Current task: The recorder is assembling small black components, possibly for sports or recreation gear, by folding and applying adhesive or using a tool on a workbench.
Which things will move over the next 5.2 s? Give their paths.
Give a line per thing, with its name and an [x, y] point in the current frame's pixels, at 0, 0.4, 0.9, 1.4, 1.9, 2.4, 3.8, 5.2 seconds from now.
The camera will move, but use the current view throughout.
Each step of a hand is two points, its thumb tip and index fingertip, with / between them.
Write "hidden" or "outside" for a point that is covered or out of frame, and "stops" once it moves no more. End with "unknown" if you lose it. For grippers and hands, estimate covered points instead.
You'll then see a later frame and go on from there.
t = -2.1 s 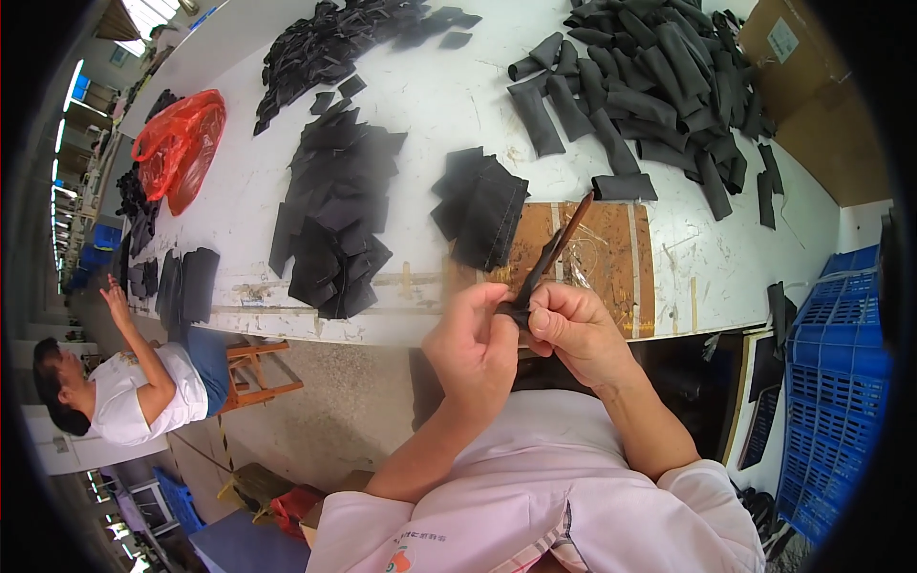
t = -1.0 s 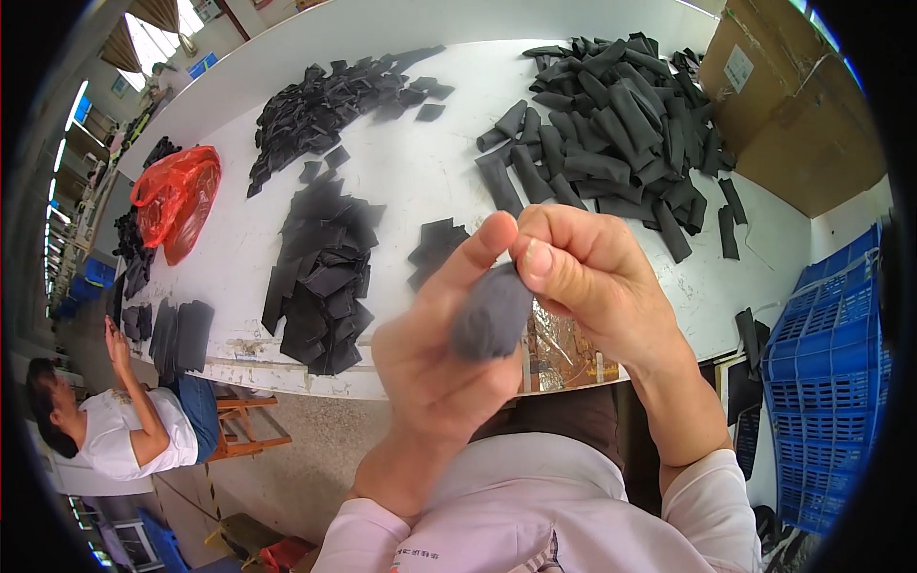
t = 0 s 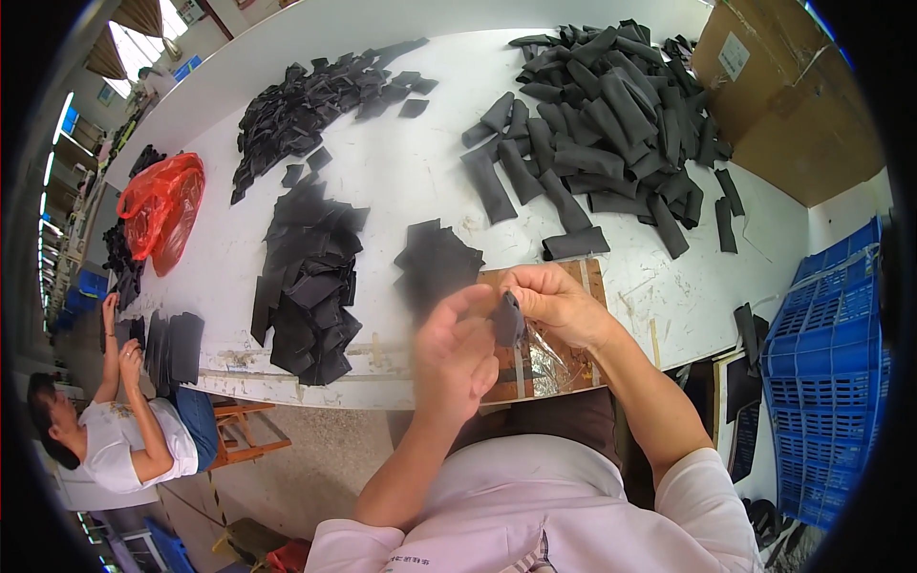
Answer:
black fabric sleeve: [507, 318] [517, 308] [498, 304] [513, 311] [482, 312] [476, 303] [522, 194] [522, 194]
black fabric sleeve: [444, 269] [444, 269] [444, 269] [444, 269] [444, 269] [444, 269] [451, 359] [433, 362]
left hand: [492, 324]/[483, 288] [497, 312]/[495, 285] [513, 312]/[508, 292] [515, 311]/[519, 291] [439, 296]/[451, 282] [457, 297]/[451, 282] [429, 393]/[433, 376] [442, 389]/[437, 384]
right hand: [501, 294]/[511, 318] [521, 284]/[521, 299] [503, 332]/[526, 320] [506, 331]/[515, 308] [494, 338]/[520, 326] [492, 334]/[527, 322] [468, 333]/[455, 343] [458, 391]/[457, 377]

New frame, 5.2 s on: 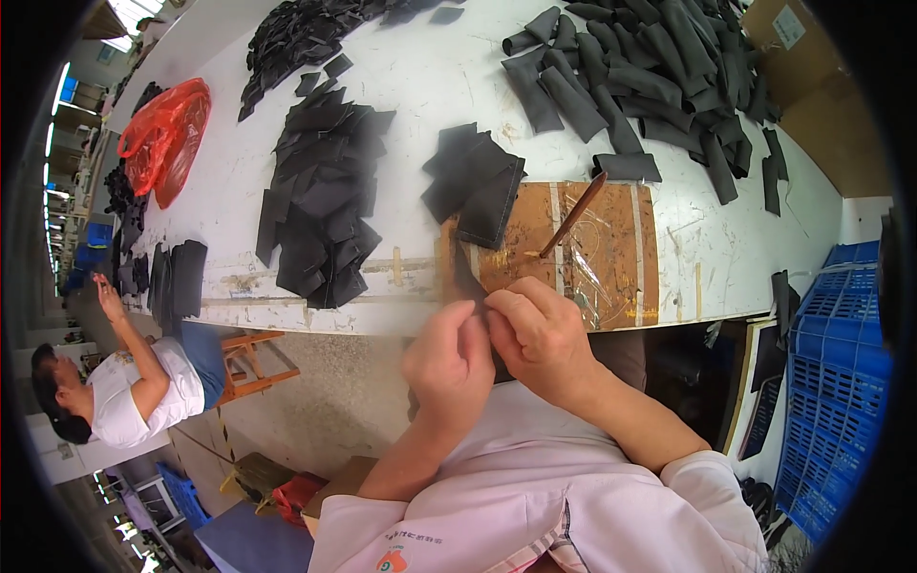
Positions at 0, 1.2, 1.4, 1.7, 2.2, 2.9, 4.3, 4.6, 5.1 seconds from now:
black fabric sleeve: [471, 279] [468, 426] [488, 379] [521, 337] [551, 193] [542, 213] [582, 214] [582, 219] [575, 224]
left hand: [473, 314]/[469, 308] [459, 430]/[471, 385] [469, 392]/[471, 323] [505, 317]/[500, 301] [516, 172]/[569, 143] [506, 200]/[527, 181] [601, 225]/[590, 213] [590, 214]/[593, 190] [571, 208]/[580, 192]
right hand: [492, 318]/[493, 301] [486, 401]/[489, 398] [504, 357]/[509, 362] [525, 323]/[538, 322] [592, 164]/[594, 202] [557, 186]/[559, 217] [557, 248]/[561, 232] [557, 248]/[563, 228] [556, 253]/[578, 240]

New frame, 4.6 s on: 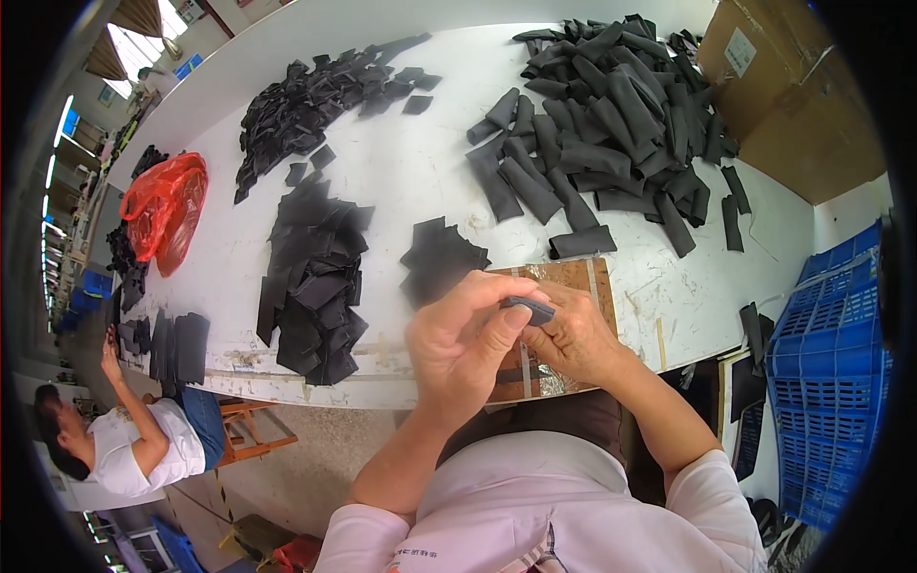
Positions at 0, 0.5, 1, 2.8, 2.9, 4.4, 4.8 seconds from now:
black fabric sleeve: [527, 309] [520, 316] [483, 321] [547, 167] stops
black fabric sleeve: [451, 262] [451, 262] [451, 262] [464, 428] [471, 434] [457, 388] [474, 357]
left hand: [525, 311]/[528, 290] [504, 313]/[512, 298] [430, 301]/[452, 299] [447, 427]/[453, 414] [456, 442]/[463, 428] [464, 397]/[459, 392] [466, 393]/[458, 376]
right hand: [515, 330]/[519, 313] [513, 334]/[532, 322] [500, 343]/[529, 336] [488, 419]/[488, 395] [481, 435]/[479, 410] [481, 401]/[486, 392] [482, 393]/[480, 397]

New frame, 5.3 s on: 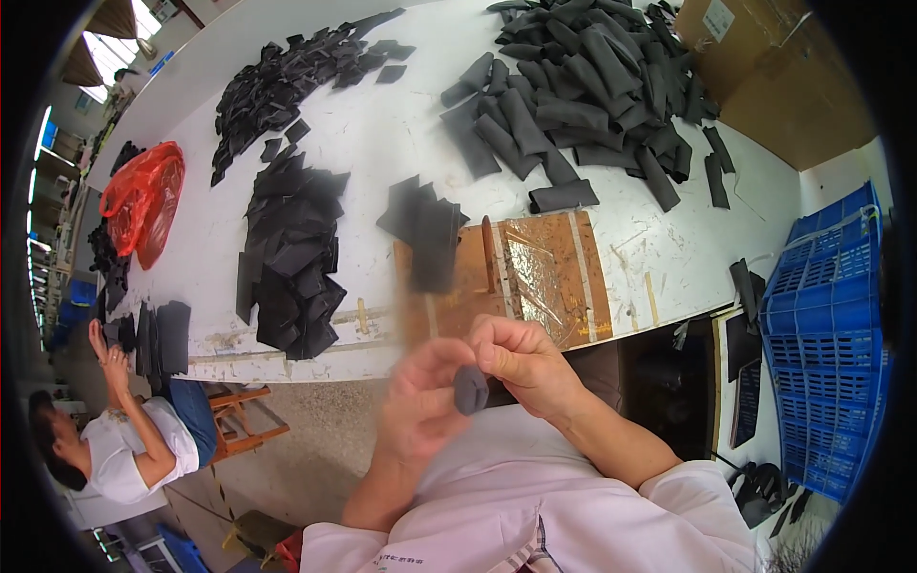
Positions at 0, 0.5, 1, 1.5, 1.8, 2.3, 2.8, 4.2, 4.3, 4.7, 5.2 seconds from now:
black fabric sleeve: [470, 388] [482, 347] [493, 324] [489, 248] [455, 221] [489, 269] [467, 253] [497, 267] [496, 263] [463, 267] [475, 273]
left hand: [454, 389]/[457, 348] [463, 323]/[463, 314] [473, 292]/[452, 266] [442, 235]/[468, 208] [421, 216]/[430, 197] [472, 264]/[464, 238] [459, 257]/[470, 244] [500, 250]/[505, 237] [473, 245]/[485, 228] [412, 245]/[432, 229] [441, 248]/[441, 243]
right hand: [479, 350]/[482, 363] [487, 331]/[498, 326] [496, 284]/[512, 283] [499, 211]/[506, 248] [465, 206]/[481, 244] [481, 241]/[491, 266] [489, 275]/[515, 255] [488, 285]/[507, 277] [488, 283]/[511, 272] [484, 280]/[507, 275] [485, 288]/[505, 283]

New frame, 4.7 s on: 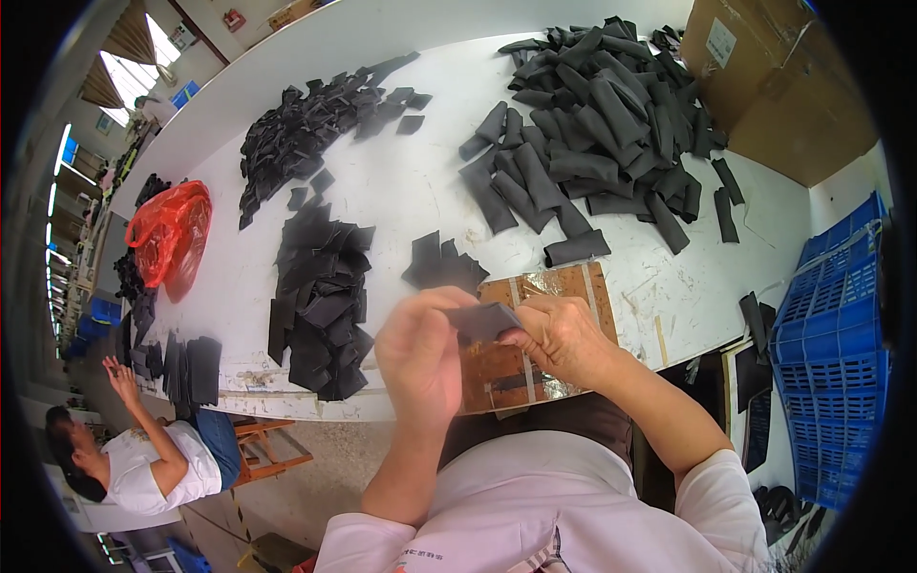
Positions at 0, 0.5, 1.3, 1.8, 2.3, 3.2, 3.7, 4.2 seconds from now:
black fabric sleeve: [483, 322] [494, 327] [582, 217] stops
black fabric sleeve: [457, 274] [457, 274] [457, 274] [459, 345] [467, 405] [464, 418] [426, 396] [452, 374]
left hand: [438, 320]/[455, 304] [462, 321]/[462, 315] [452, 335]/[446, 330] [444, 359]/[438, 345] [481, 407]/[472, 384] [465, 398]/[472, 400] [481, 401]/[477, 398] [466, 390]/[462, 372]
right hand: [501, 338]/[523, 332] [503, 345]/[520, 339] [510, 357]/[515, 378] [499, 379]/[502, 381] [485, 395]/[484, 384] [517, 409]/[511, 391] [504, 402]/[500, 391] [495, 390]/[495, 396]

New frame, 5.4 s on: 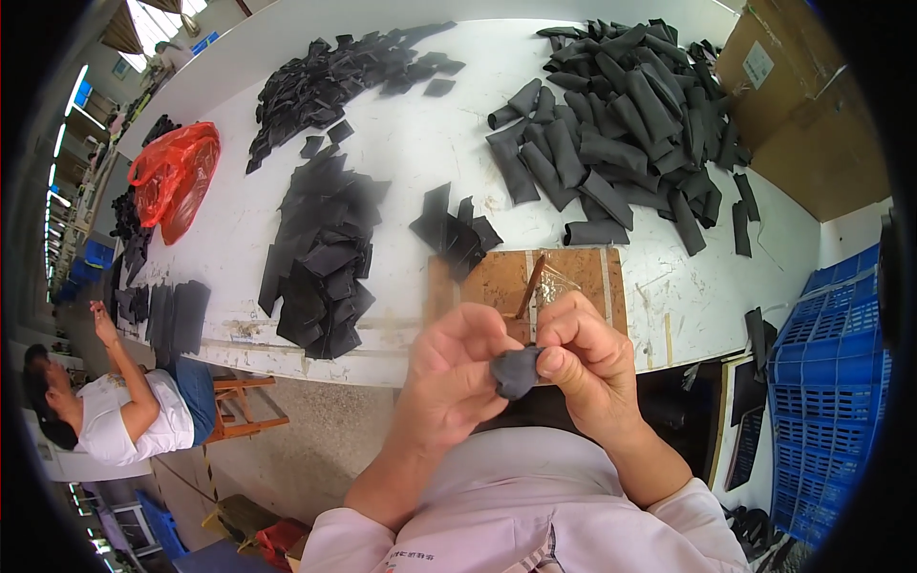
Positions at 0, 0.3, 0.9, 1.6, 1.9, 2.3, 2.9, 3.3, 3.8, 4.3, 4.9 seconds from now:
black fabric sleeve: [516, 371] [537, 345] [516, 277] [529, 292] [490, 290] [526, 284] [540, 296] [502, 294] [592, 187] hidden hidden
black fabric sleeve: [434, 213] [434, 213] [434, 213] [434, 213] [434, 213] [434, 213] [434, 213] [434, 213] [434, 213] [426, 199] [457, 329]
left hand: [497, 359]/[492, 317] [485, 303]/[548, 252] [475, 265]/[502, 232] [513, 286]/[515, 255] [503, 302]/[496, 283] [560, 296]/[543, 280] [540, 288]/[543, 271] [452, 270]/[463, 273] [438, 233]/[437, 227] [417, 211]/[408, 212] [444, 332]/[443, 315]
right hand: [538, 353]/[543, 352] [563, 277]/[566, 294] [527, 262]/[529, 289] [539, 265]/[540, 280] [529, 314]/[550, 287] [531, 309]/[550, 299] [531, 315]/[543, 305] [521, 317]/[552, 311] [565, 229]/[566, 250] [563, 323]/[553, 344] [486, 344]/[488, 334]

